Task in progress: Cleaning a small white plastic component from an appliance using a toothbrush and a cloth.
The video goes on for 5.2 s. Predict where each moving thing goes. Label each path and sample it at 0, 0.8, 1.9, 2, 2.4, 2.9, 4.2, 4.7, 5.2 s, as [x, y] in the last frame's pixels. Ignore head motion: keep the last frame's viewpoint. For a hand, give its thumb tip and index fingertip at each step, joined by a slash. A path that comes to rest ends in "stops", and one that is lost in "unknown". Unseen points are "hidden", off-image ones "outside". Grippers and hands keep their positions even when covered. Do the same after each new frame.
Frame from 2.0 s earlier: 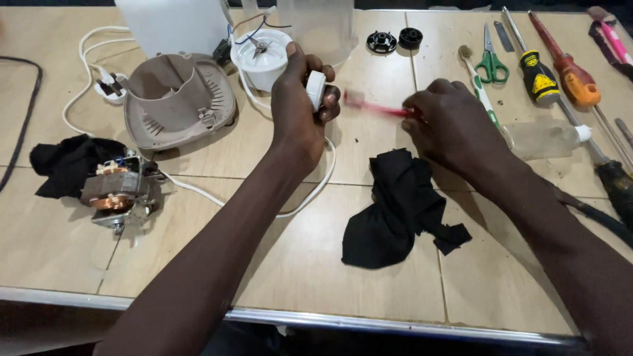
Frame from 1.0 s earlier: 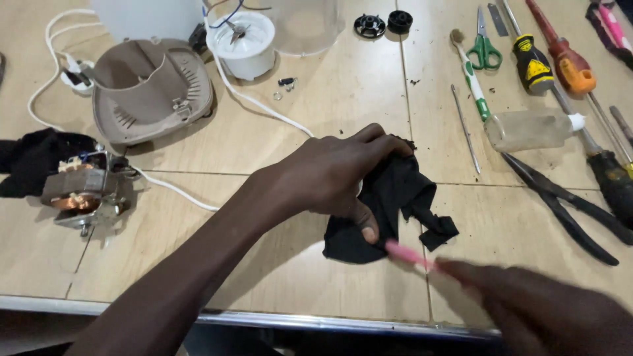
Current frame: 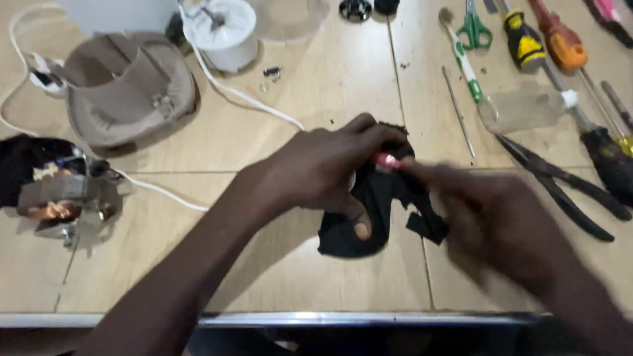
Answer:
small round white plastic knob: [352, 181] [355, 119] [361, 108] [365, 110] [355, 114] [352, 122] [327, 100] [336, 100] [344, 113]
pinkish-red toothbrush: [410, 166] [446, 156] [440, 128] [397, 147] [447, 88] [394, 131] [399, 157] [384, 144] [387, 141]
left hand: [359, 235]/[401, 145] [340, 62]/[360, 99] [366, 75]/[368, 91] [363, 68]/[377, 89] [336, 50]/[363, 97] [319, 48]/[371, 107] [287, 18]/[328, 86] [312, 34]/[357, 86] [352, 50]/[321, 94]
right hand: [453, 201]/[404, 167] [475, 195]/[462, 153] [462, 163]/[455, 126] [414, 197]/[410, 148] [467, 122]/[454, 82] [419, 166]/[405, 125] [433, 187]/[408, 155] [414, 182]/[392, 143] [394, 155]/[370, 143]

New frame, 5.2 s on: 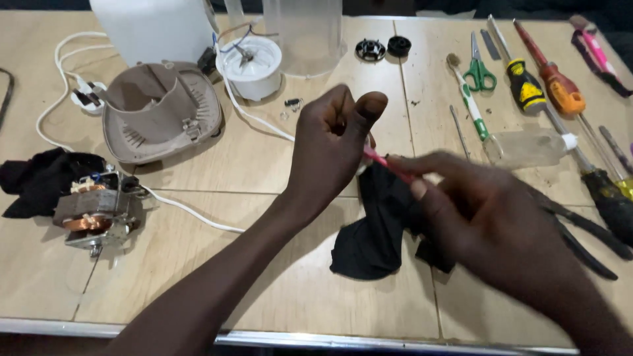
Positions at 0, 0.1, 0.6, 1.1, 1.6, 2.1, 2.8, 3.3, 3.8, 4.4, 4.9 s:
small round white plastic knob: [368, 150] [360, 153] [348, 137] [351, 138] [349, 134] [346, 130] [359, 148] [364, 152] [357, 135] [354, 140] [360, 145]
pinkish-red toothbrush: [404, 176] [400, 153] [389, 144] [394, 139] [392, 158] [375, 160] [399, 162] [406, 136] [397, 141] [393, 144] [402, 138]
left hand: [380, 99]/[347, 132] [352, 87]/[362, 125] [328, 74]/[362, 133] [325, 84]/[366, 142] [342, 100]/[353, 106] [320, 73]/[369, 132] [361, 83]/[371, 162] [365, 88]/[389, 167] [347, 74]/[378, 144] [338, 79]/[370, 144] [354, 80]/[382, 154]
right hand: [411, 189]/[388, 176] [426, 177]/[396, 149] [404, 155]/[382, 146] [418, 154]/[397, 137] [404, 168]/[384, 162] [397, 180]/[379, 164] [417, 169]/[398, 156] [421, 139]/[410, 125] [410, 150]/[400, 134] [406, 153]/[394, 136] [414, 149]/[406, 130]

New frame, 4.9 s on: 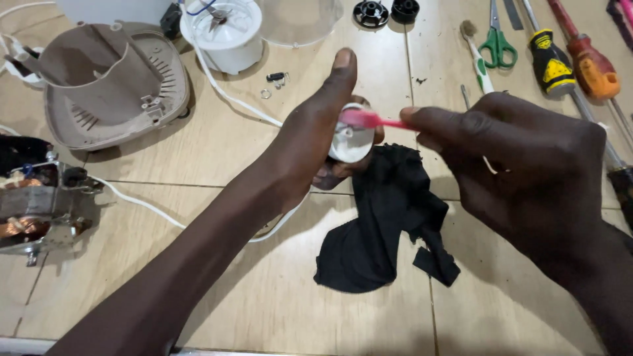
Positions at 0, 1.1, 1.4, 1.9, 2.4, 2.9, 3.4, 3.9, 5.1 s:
small round white plastic knob: [351, 133] [353, 79] [374, 107] [365, 79] [388, 95] [384, 88] [395, 96] [375, 113] [372, 106]
pinkish-red toothbrush: [404, 125] [458, 83] [425, 104] [464, 82] [457, 84] [485, 59] [456, 88] [441, 100] [430, 110]
left hand: [346, 47]/[378, 144] [328, 40]/[370, 43] [353, 50]/[404, 86] [395, 97]/[390, 51] [409, 121]/[413, 59] [403, 131]/[401, 58] [400, 113]/[414, 72] [371, 56]/[402, 117] [371, 68]/[406, 79]
right hand: [418, 139]/[410, 115] [482, 94]/[459, 70] [433, 122]/[425, 92] [489, 93]/[446, 92] [471, 91]/[460, 77] [503, 69]/[489, 55] [469, 93]/[460, 76] [447, 113]/[443, 88] [442, 130]/[425, 94]

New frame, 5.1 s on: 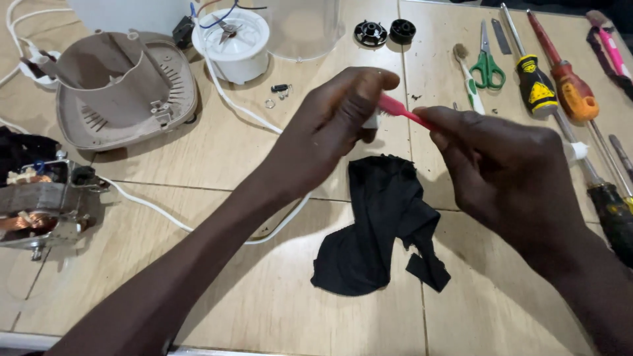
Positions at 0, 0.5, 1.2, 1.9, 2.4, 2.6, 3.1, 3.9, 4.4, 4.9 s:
small round white plastic knob: [371, 117] [364, 79] [386, 103] [391, 114] [412, 120] [389, 110] [390, 110] [387, 116] [392, 120] [394, 126]
pinkish-red toothbrush: [423, 123] [440, 119] [430, 130] [420, 157] [445, 168] [442, 147] [466, 110] [428, 132] [437, 128] [436, 139]
left hand: [371, 82]/[402, 93] [382, 102]/[391, 46] [402, 129]/[416, 73] [403, 140]/[435, 116] [415, 149]/[441, 135] [391, 142]/[419, 80] [393, 133]/[405, 82] [394, 141]/[398, 85] [396, 138]/[409, 90] [387, 102]/[421, 114]
right hand: [434, 142]/[419, 108] [453, 127]/[412, 133] [437, 141]/[416, 123] [432, 155]/[401, 194] [423, 182]/[406, 169] [453, 163]/[440, 191] [476, 117]/[472, 114] [433, 145]/[438, 158] [441, 140]/[447, 156] [437, 147]/[430, 147]

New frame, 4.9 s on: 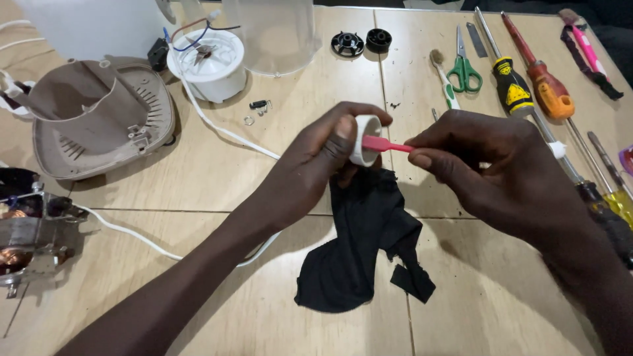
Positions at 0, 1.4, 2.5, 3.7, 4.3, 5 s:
small round white plastic knob: [365, 140] [341, 141] [354, 125] [344, 116] [350, 118] [342, 117]
pinkish-red toothbrush: [409, 149] [379, 146] [401, 148] [406, 147] [409, 127] [430, 121]
left hand: [353, 119]/[392, 126] [334, 94]/[350, 155] [367, 143]/[374, 104] [368, 149]/[349, 90] [358, 154]/[339, 92] [360, 154]/[325, 98]
right hand: [411, 157]/[405, 157] [396, 161]/[377, 142] [407, 164]/[399, 159] [416, 163]/[403, 159] [419, 148]/[412, 125] [439, 139]/[427, 126]

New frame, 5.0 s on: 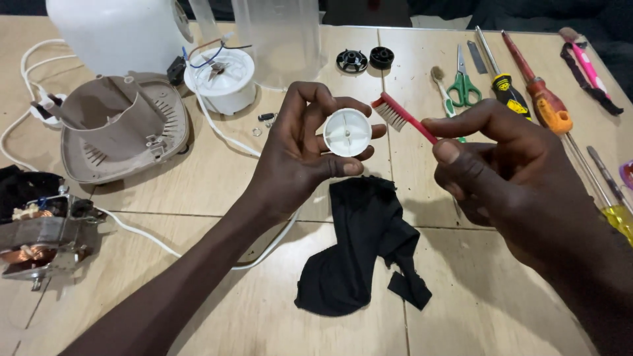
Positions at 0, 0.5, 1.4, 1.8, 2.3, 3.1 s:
small round white plastic knob: [347, 133] [344, 127] [346, 68] outside [381, 8] [355, 50]
pinkish-red toothbrush: [430, 136] [410, 149] [408, 158] [375, 190] [375, 187] [372, 192]
left hand: [364, 166]/[331, 115] [362, 164]/[335, 109] [366, 78]/[355, 56] [378, 4]/[369, 4] [355, 28]/[357, 30] [212, 216]/[217, 206]
right hand: [438, 153]/[427, 141] [413, 168]/[406, 158] [409, 167]/[406, 154] [380, 201]/[378, 191] [377, 198]/[373, 190] [375, 204]/[374, 193]

